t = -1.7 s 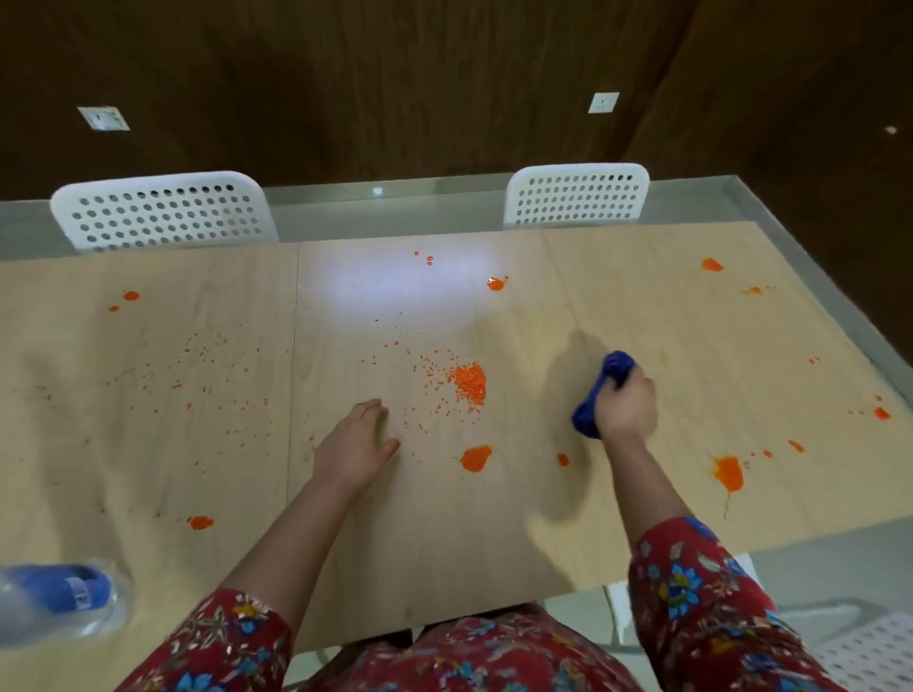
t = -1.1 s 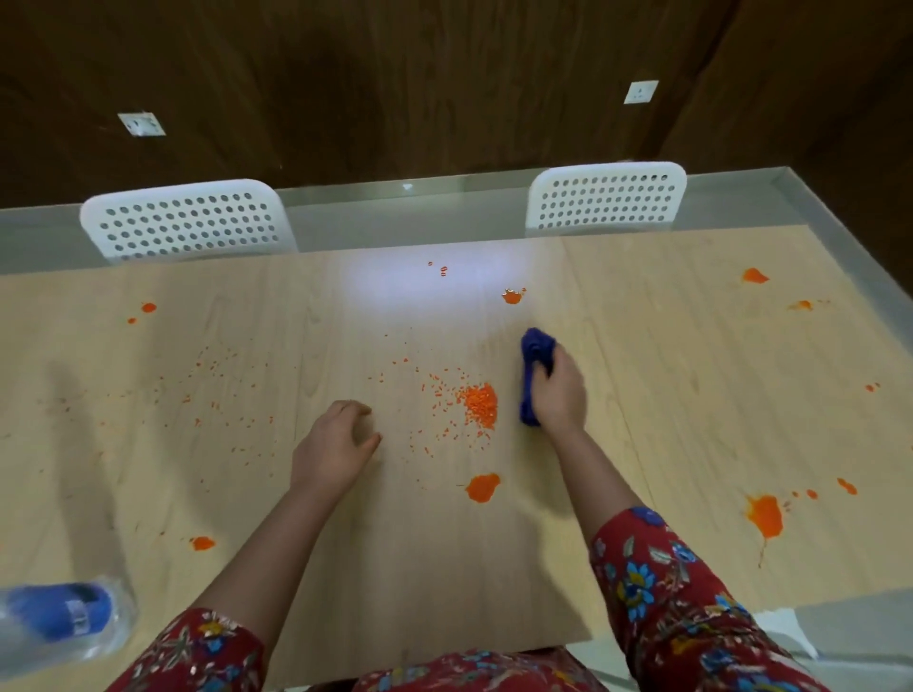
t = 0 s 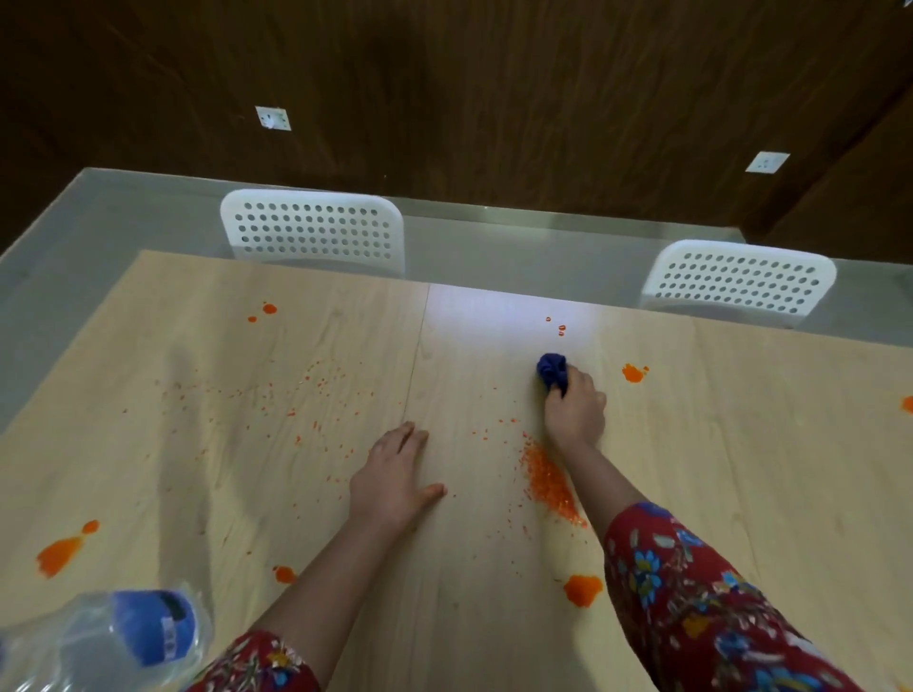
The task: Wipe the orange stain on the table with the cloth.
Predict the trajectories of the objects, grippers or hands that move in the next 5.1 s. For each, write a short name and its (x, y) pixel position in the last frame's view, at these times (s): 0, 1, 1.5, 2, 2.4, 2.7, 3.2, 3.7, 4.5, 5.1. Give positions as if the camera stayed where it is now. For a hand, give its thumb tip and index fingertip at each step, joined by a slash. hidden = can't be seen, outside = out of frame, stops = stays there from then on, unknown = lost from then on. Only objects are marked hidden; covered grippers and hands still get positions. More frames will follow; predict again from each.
blue cloth: (552, 372) (547, 497) (572, 440) (521, 382) (430, 420) (591, 500) (501, 457) (473, 542) (445, 580) (354, 545)
pile of orange granules: (549, 482) (534, 476) (475, 472) (475, 472) (469, 489) (451, 471) stops
left hand: (446, 477)/(422, 420) (440, 480)/(422, 421) (380, 480)/(355, 422) (379, 481)/(355, 424) (379, 478)/(354, 420) (378, 479)/(355, 423) (379, 481)/(355, 424) (379, 480)/(356, 424) (346, 536)/(324, 477) (312, 603)/(298, 547)
right hand: (562, 386)/(565, 370) (560, 480)/(576, 469) (578, 439)/(591, 417) (529, 396)/(535, 373) (435, 416)/(426, 401) (601, 483)/(602, 478) (505, 445)/(511, 433) (481, 516)/(501, 500) (476, 583)/(444, 567) (384, 536)/(355, 531)

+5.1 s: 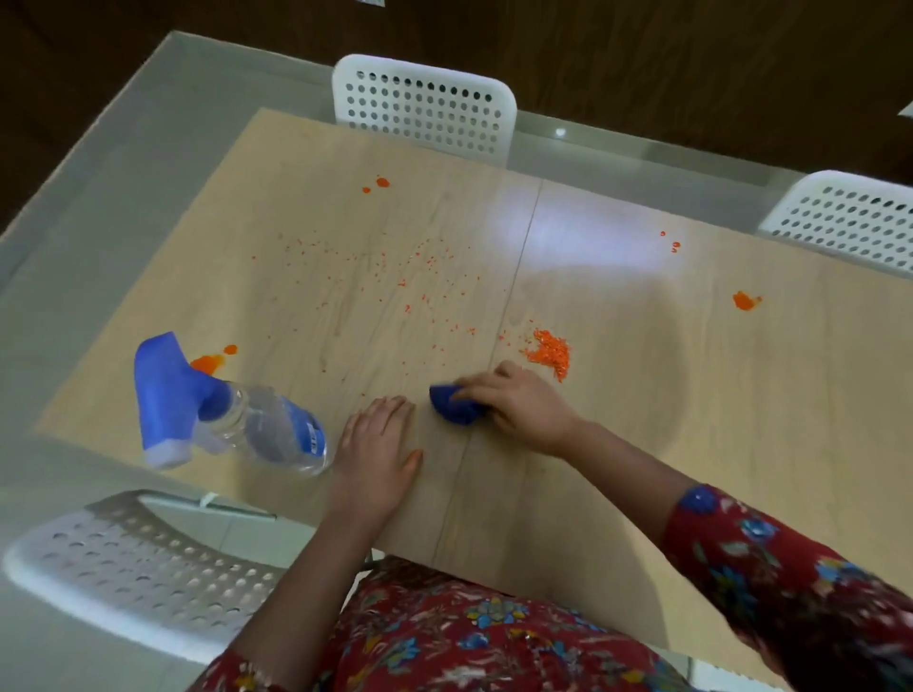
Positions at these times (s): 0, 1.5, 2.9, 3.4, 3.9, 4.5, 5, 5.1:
blue cloth: (458, 404) (435, 369) (559, 284) (518, 224) (503, 262) (553, 345) (495, 345) (501, 368)
left hand: (418, 444)/(407, 398) (401, 440)/(401, 404) (407, 309)/(381, 283) (410, 303)/(386, 285) (406, 301)/(387, 284) (413, 312)/(402, 287) (394, 410)/(396, 385) (381, 440)/(393, 429)
right hand: (488, 400)/(458, 394) (458, 374)/(429, 355) (568, 293)/(571, 268) (532, 234)/(526, 215) (506, 254)/(500, 243) (562, 325)/(570, 319) (503, 327)/(517, 317) (506, 354)/(518, 335)

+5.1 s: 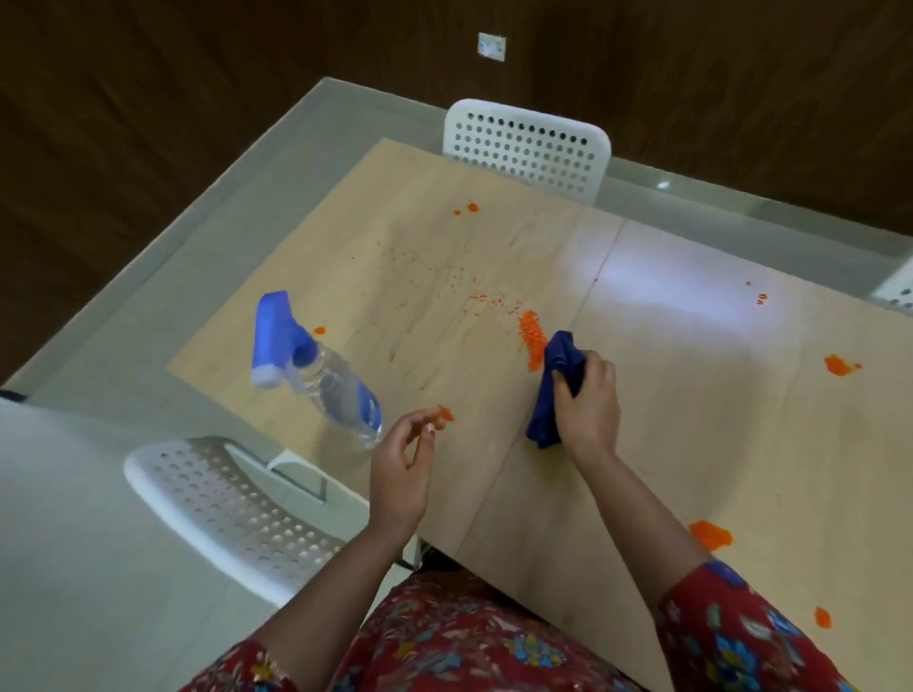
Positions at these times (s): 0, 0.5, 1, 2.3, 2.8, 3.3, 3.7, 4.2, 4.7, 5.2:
blue cloth: (553, 385) (576, 441) (674, 455) (607, 271) (558, 299) (500, 293) (544, 275) (441, 242) (513, 341) (422, 334)
clear spray bottle with blue nozzle: (325, 377) (327, 375) (597, 338) (709, 319) stops
pile of orange granules: (532, 338) (532, 338) (532, 338) (532, 338) (532, 338) (485, 305) (452, 292) (450, 297) (431, 290) (431, 290)
left hand: (429, 425)/(442, 416) (376, 397)/(349, 396) (611, 378)/(588, 352) (457, 339)/(390, 284) (412, 323)/(358, 269) (411, 325)/(357, 268) (383, 303)/(337, 251) (383, 301)/(335, 249) (381, 305)/(336, 254) (332, 293)/(314, 272)
right hand: (560, 372)/(575, 357) (581, 425)/(589, 407) (687, 436)/(693, 431) (622, 284)/(618, 268) (566, 287)/(563, 279) (497, 303)/(513, 289) (545, 284)/(560, 271) (448, 245)/(447, 232) (520, 330)/(533, 322) (450, 333)/(426, 325)

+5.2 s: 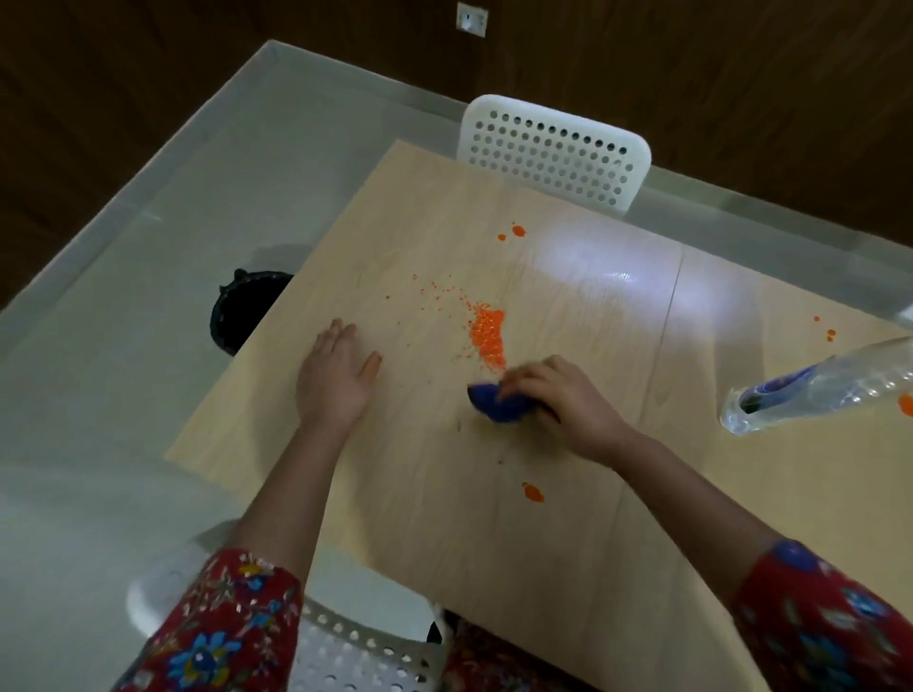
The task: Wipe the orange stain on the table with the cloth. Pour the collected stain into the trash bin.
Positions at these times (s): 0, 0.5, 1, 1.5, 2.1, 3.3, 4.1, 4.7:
blue cloth: (499, 401) (411, 351) (394, 308) (491, 271) (424, 287) outside outside (68, 353)
left hand: (375, 349)/(345, 320) (314, 371)/(306, 341) (358, 333)/(343, 304) (397, 333)/(367, 289) (397, 333)/(368, 289) outside/(249, 661) outside outside
right hand: (535, 401)/(503, 389) (435, 356)/(411, 337) (413, 308)/(398, 292) (503, 279)/(498, 259) (442, 283)/(420, 278) outside outside (57, 335)/(90, 345)

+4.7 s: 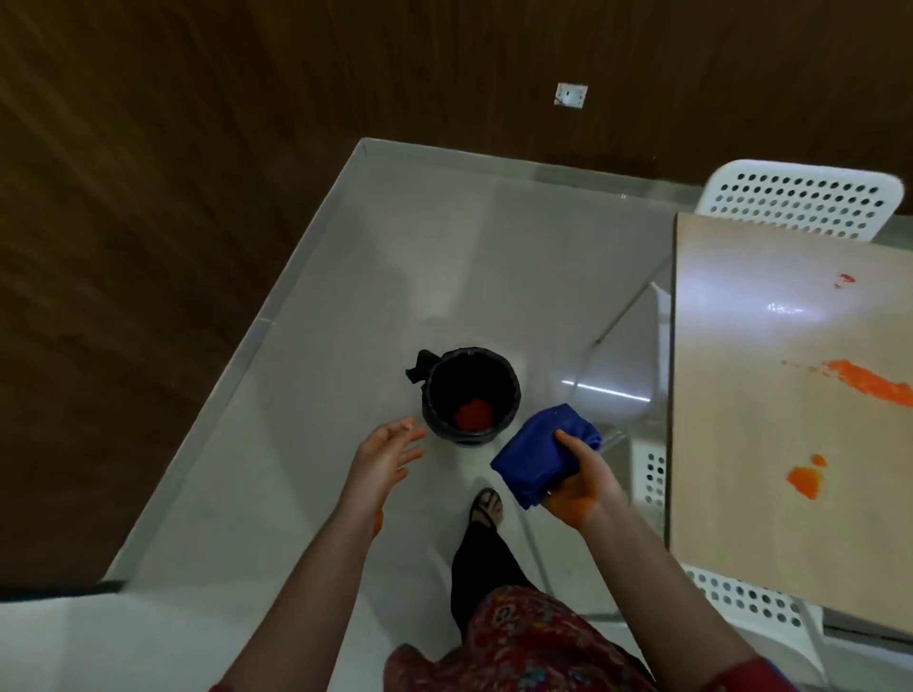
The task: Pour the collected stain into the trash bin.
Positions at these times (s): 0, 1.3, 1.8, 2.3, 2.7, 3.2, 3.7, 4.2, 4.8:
blue cloth: (542, 454) (512, 379) (630, 304) outside (882, 356) (859, 325) (741, 322) (756, 334) (690, 324)
trash bin with black liner: (469, 395) (466, 362) (524, 323) (623, 337) (627, 344) stops
pile of orange granules: (870, 382) (870, 382) (870, 382) (870, 382) (837, 377) (752, 362) (742, 368) (722, 359) (691, 363)
left hand: (412, 428)/(419, 422) (440, 369)/(430, 368) (489, 314)/(482, 311) (592, 319)/(585, 313) (595, 328)/(590, 322) (593, 326)/(587, 320) (597, 330)/(592, 322) (594, 333)/(590, 326) (587, 336)/(583, 328)
right hand: (546, 437)/(543, 443) (514, 366)/(521, 376) (643, 289)/(625, 285) outside (883, 378)/(885, 357) (865, 349)/(867, 332) (768, 335)/(743, 319) (753, 349)/(759, 336) (711, 331)/(683, 321)

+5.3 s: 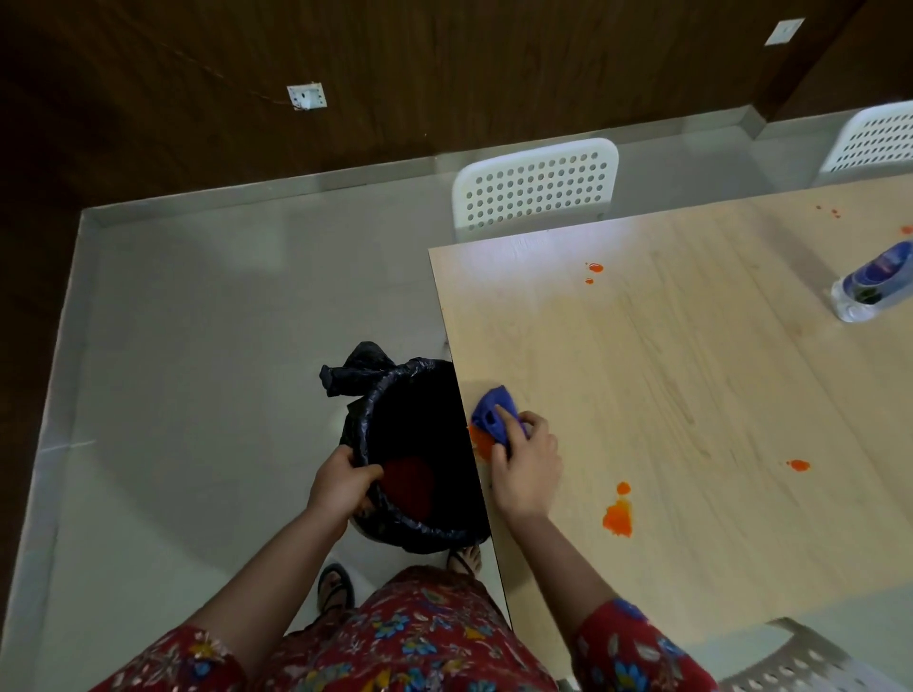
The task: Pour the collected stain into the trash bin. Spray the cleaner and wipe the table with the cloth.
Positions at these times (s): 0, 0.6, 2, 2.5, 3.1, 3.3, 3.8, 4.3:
blue cloth: (495, 414) (450, 419) (341, 466) (341, 467) (332, 477) (336, 470) (284, 508) outside
trash bin with black liner: (424, 457) (422, 452) (300, 461) (322, 471) stops
left hand: (378, 469)/(370, 463) (376, 467)/(367, 465) (259, 505)/(251, 505) (293, 517)/(290, 511) (311, 469)/(303, 469) (321, 468)/(325, 458) (267, 473)/(293, 476) outside
right hand: (499, 445)/(500, 409) (466, 440)/(449, 411) (346, 457)/(358, 457) (344, 461)/(351, 459) (339, 465)/(341, 469) (339, 462)/(341, 465) (292, 487)/(284, 494) outside

